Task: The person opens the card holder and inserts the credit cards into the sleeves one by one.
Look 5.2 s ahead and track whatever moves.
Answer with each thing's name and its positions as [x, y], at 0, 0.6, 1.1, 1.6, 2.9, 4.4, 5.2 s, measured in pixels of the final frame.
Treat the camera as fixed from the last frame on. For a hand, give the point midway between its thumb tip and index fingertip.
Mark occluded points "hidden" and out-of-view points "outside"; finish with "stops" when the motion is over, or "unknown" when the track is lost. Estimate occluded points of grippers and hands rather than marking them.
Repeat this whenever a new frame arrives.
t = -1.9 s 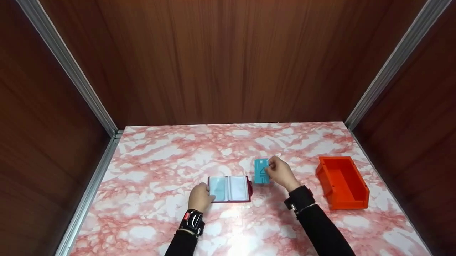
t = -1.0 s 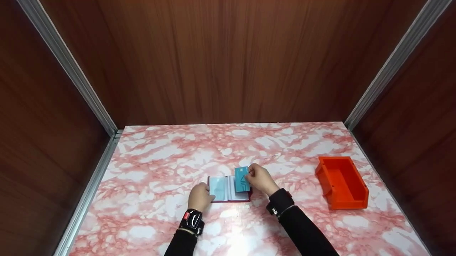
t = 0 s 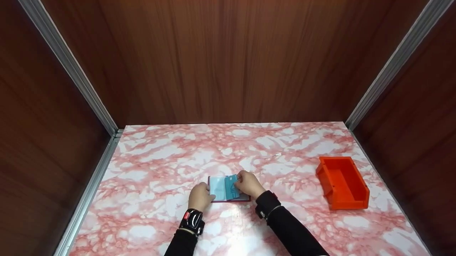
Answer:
teal credit card: [232, 187] [229, 188] [227, 187] [223, 188] [219, 188] stops
right hand: [240, 180] [238, 181] [237, 181] [234, 182] [230, 182] [249, 173] [259, 180]

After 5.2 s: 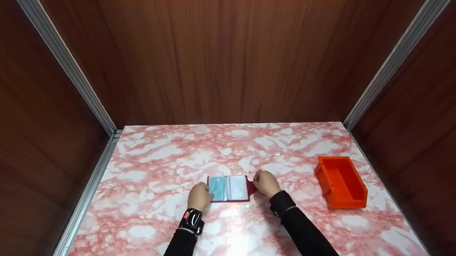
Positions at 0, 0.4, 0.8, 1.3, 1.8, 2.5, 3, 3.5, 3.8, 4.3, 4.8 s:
red card holder: [229, 188] [229, 188] [229, 188] [229, 188] [229, 189] [230, 188] [233, 187] [238, 186] stops
left hand: [215, 191] [215, 190] [214, 189] [212, 187] [213, 189] [214, 184] [224, 181] [239, 182] [242, 187] [242, 192] [242, 192]

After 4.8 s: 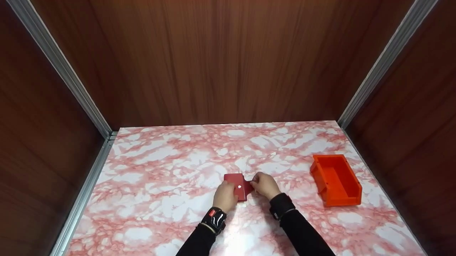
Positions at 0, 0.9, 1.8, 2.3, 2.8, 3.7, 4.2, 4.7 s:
right hand: [256, 180] [250, 183] [245, 183] [246, 185] stops

